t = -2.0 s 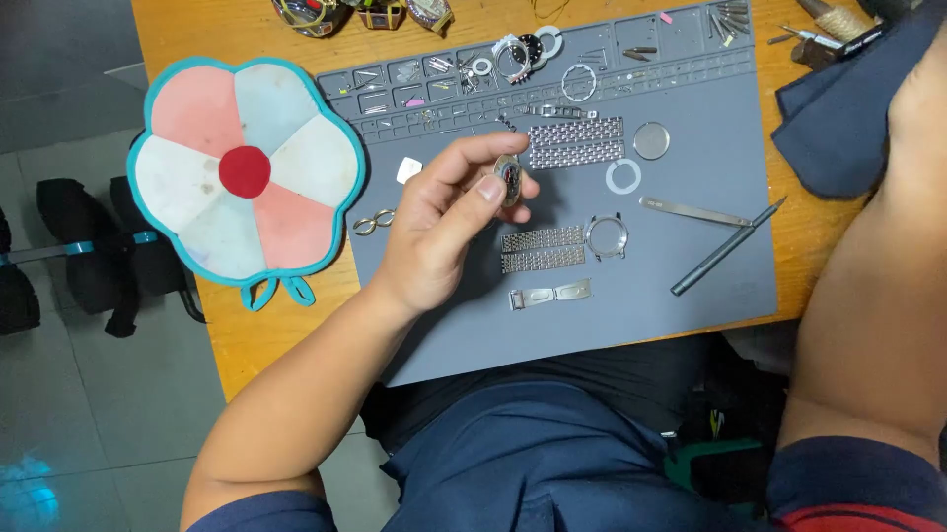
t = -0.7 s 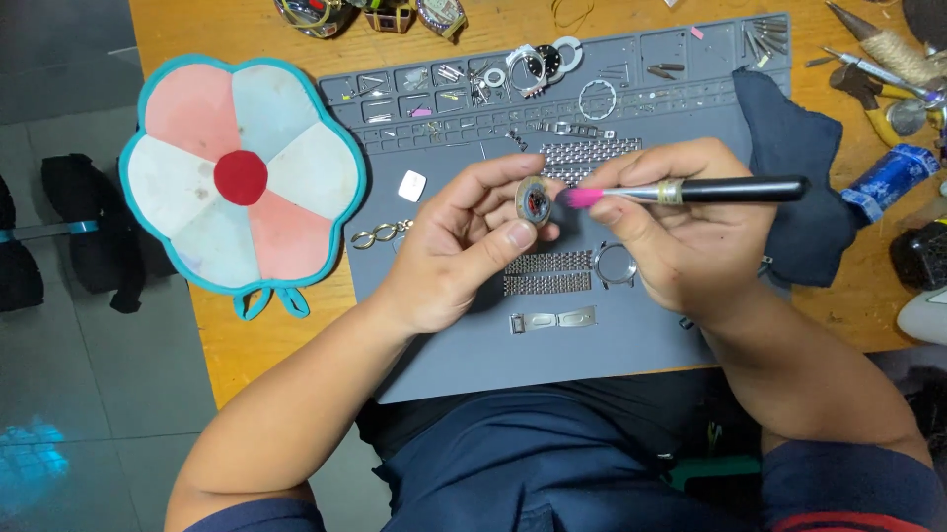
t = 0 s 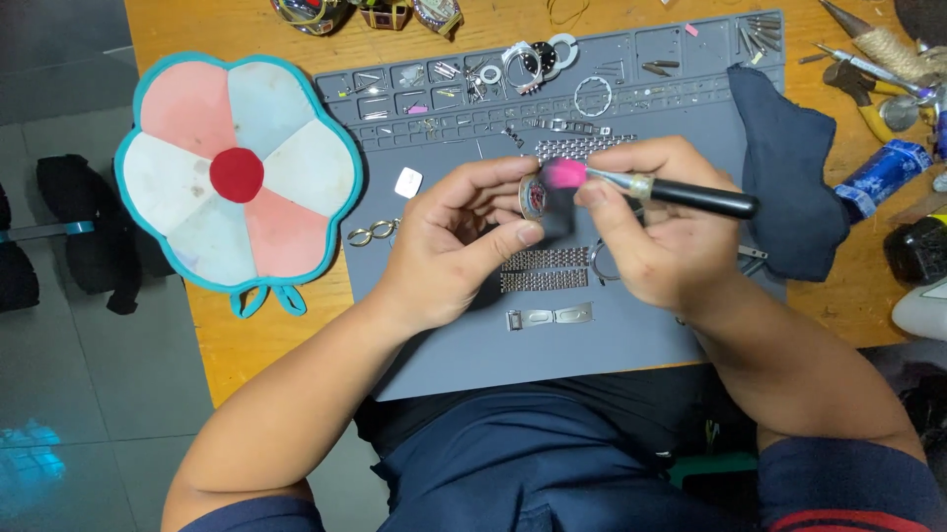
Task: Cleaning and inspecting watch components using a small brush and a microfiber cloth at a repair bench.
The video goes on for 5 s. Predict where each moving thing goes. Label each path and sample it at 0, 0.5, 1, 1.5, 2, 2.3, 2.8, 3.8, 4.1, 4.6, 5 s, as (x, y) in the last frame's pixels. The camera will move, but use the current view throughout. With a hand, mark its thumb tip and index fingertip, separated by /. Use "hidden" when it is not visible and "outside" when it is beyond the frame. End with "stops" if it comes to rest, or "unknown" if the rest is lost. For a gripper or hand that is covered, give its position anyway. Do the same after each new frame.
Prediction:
round watch movement with dial: (533, 197) (524, 183) (529, 196) (535, 201) (535, 201) (534, 204) (536, 206) (540, 215) (543, 222) (535, 208) (546, 218)
pink-bristled brush with black handle: (648, 188) (610, 236) (615, 243) (673, 218) (649, 238) (647, 258) (625, 244) (668, 216) (661, 224) (651, 239) (641, 262)
left hand: (537, 235)/(534, 168) (527, 218)/(527, 154) (530, 234)/(534, 169) (532, 232)/(538, 168) (530, 234)/(539, 171) (529, 234)/(543, 172) (535, 242)/(545, 177) (537, 245)/(543, 179) (541, 251)/(548, 186) (539, 239)/(537, 174) (548, 252)/(555, 190)
right hand: (583, 191)/(595, 171) (552, 229)/(559, 206) (554, 235)/(553, 218) (590, 221)/(593, 197) (573, 241)/(573, 220) (575, 253)/(578, 232) (558, 242)/(559, 224) (591, 226)/(591, 208) (583, 222)/(586, 205) (575, 225)/(582, 212) (575, 233)/(579, 226)

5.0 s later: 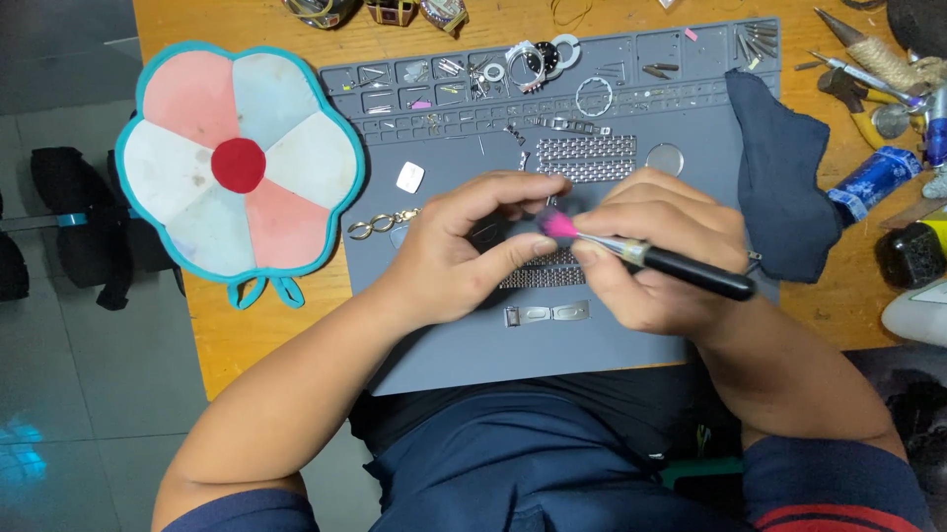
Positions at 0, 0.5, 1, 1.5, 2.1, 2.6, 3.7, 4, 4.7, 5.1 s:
round watch movement with dial: (549, 211) (541, 203) (531, 189) (541, 206) (538, 204) (545, 219) (539, 204) (539, 208) (552, 237) (550, 226)
pink-bristled brush with black handle: (642, 254) (660, 225) (622, 247) (648, 212) (635, 238) (678, 219) (656, 240) (668, 225) (656, 231) (661, 241)
left hand: (550, 245)/(558, 184) (544, 234)/(541, 172) (532, 223)/(536, 158) (539, 238)/(546, 174) (528, 229)/(551, 182) (535, 242)/(557, 187) (529, 229)/(549, 174) (529, 237)/(545, 174) (549, 267)/(558, 209) (547, 259)/(555, 198)
right hand: (578, 226)/(582, 218) (589, 203)/(590, 197) (565, 234)/(565, 219) (585, 217)/(584, 205) (570, 239)/(567, 222) (593, 227)/(596, 210) (575, 241)/(573, 226) (590, 232)/(588, 222) (580, 212)/(591, 198) (579, 233)/(581, 218)

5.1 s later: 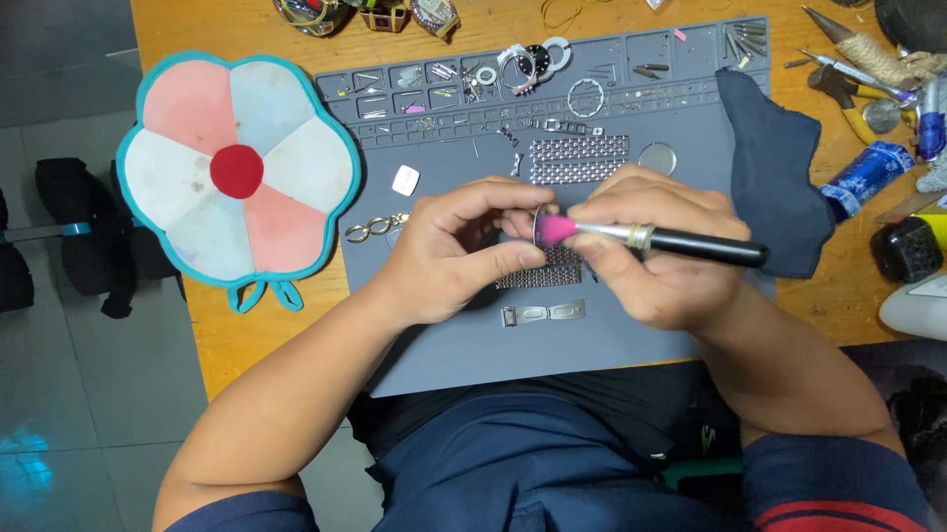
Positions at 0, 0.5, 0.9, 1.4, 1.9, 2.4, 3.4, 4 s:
round watch movement with dial: (540, 226) (534, 217) (529, 209) (532, 213) (530, 208) (532, 210) (521, 211) (523, 198)
pink-bristled brush with black handle: (648, 238) (640, 217) (627, 227) (647, 223) (646, 226) (624, 244) (632, 253) (617, 256)
left hand: (539, 258)/(545, 198) (536, 250)/(537, 192) (533, 246)/(533, 184) (528, 240)/(534, 182) (527, 239)/(535, 177) (528, 242)/(538, 180) (507, 227)/(506, 201) (501, 212)/(524, 157)
right hand: (568, 232)/(569, 217) (567, 214)/(573, 205) (565, 225)/(564, 211) (570, 221)/(578, 200) (568, 238)/(566, 227) (560, 249)/(555, 237) (563, 234)/(568, 212) (571, 235)/(570, 213)

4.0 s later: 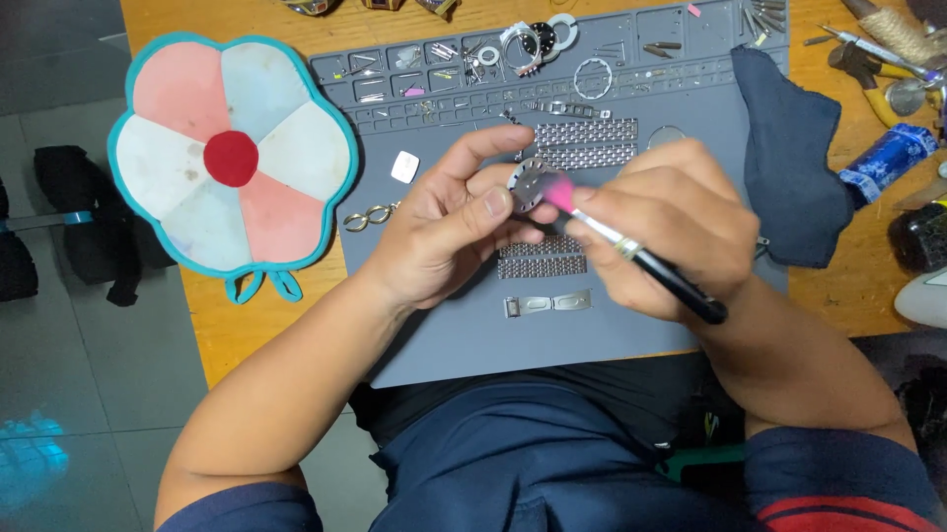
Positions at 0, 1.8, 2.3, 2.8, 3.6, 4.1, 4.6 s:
round watch movement with dial: (527, 185) (558, 216) (547, 206) stops
pink-bristled brush with black handle: (627, 247) hidden (606, 94) (649, 106) (608, 201) (617, 209) (630, 199)
thin white watch spacer ring: (592, 78) (592, 78) (596, 93) (600, 132) (526, 172) (534, 174) (531, 189)
left hand: (503, 199)/(529, 141) (553, 230)/(576, 193) (557, 231)/(564, 183) (525, 186)/(529, 146) (520, 190)/(535, 132) (528, 203)/(539, 144) (539, 223)/(551, 157)

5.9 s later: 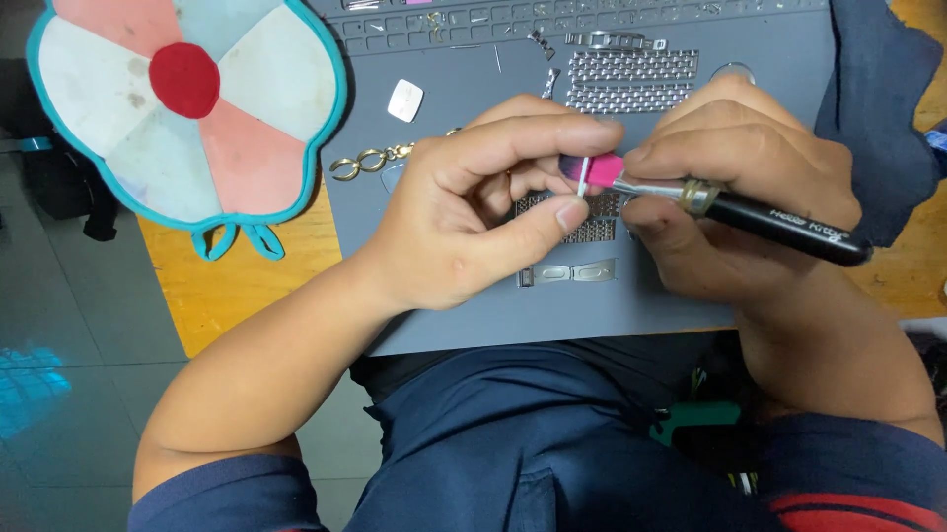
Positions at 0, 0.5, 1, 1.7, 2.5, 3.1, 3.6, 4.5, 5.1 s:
pink-bristled brush with black handle: (707, 201) (722, 200) (760, 231) (742, 229) (860, 184) (872, 27) stops
dark blue microfiber cloth: (888, 118) (888, 118) (888, 118) (888, 118) (888, 118) (861, 82) (787, 97) (611, 134) (604, 121)
thin white watch spacer ring: (584, 177) (582, 173) (580, 165) (575, 169) (578, 164) (570, 135) (604, 201) (597, 174) (594, 164)
left hand: (578, 209)/(604, 138) (577, 206)/(602, 129) (560, 207)/(599, 109) (549, 186)/(609, 117) (567, 186)/(601, 123) (550, 164)/(553, 163) (568, 199)/(568, 201) (577, 174)/(566, 181) (571, 174)/(560, 178)
right hand: (626, 211)/(629, 167) (639, 209)/(649, 159) (687, 234)/(683, 187) (665, 225)/(671, 178) (780, 158)/(761, 144) (834, 106)/(896, 83) unknown

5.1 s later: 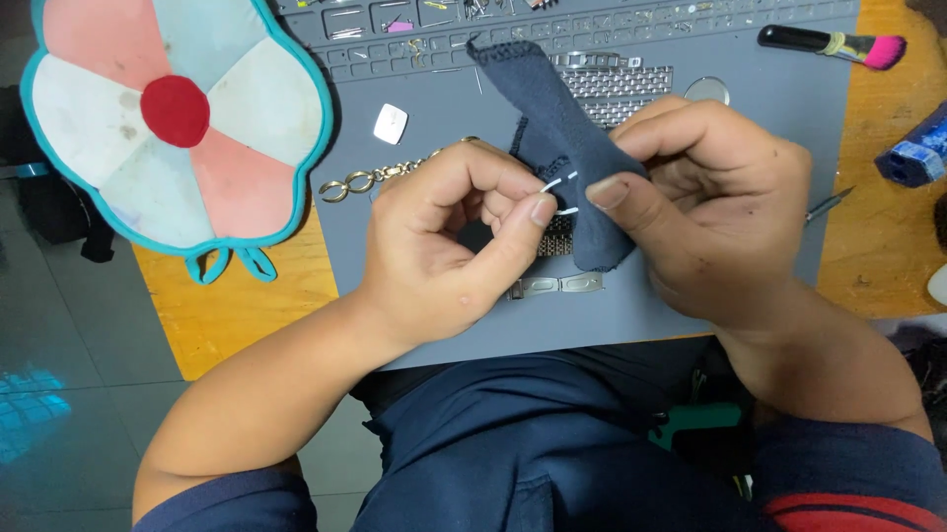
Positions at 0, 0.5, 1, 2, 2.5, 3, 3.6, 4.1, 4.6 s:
dark blue microfiber cloth: (577, 148) (570, 152) (549, 162) (560, 155) (590, 124) (577, 126) (588, 131) (583, 221) (571, 147)
thin white watch spacer ring: (567, 192) (561, 195) (562, 208) (561, 205) (555, 189) (549, 200) (566, 219) (564, 225) (539, 195)
left hand: (544, 204)/(533, 208) (542, 202)/(530, 203) (547, 205)/(535, 205) (538, 204)/(540, 196) (532, 190)/(533, 193) (537, 190)/(536, 194) (552, 210)/(550, 216) (552, 213)/(552, 212) (529, 184)/(526, 175)
right hand: (599, 184)/(615, 155) (591, 188)/(614, 157) (575, 191)/(593, 166) (569, 213)/(572, 205) (586, 179)/(581, 182) (575, 188)/(571, 187) (588, 196)/(576, 193) (594, 190)/(579, 188) (558, 209)/(551, 213)

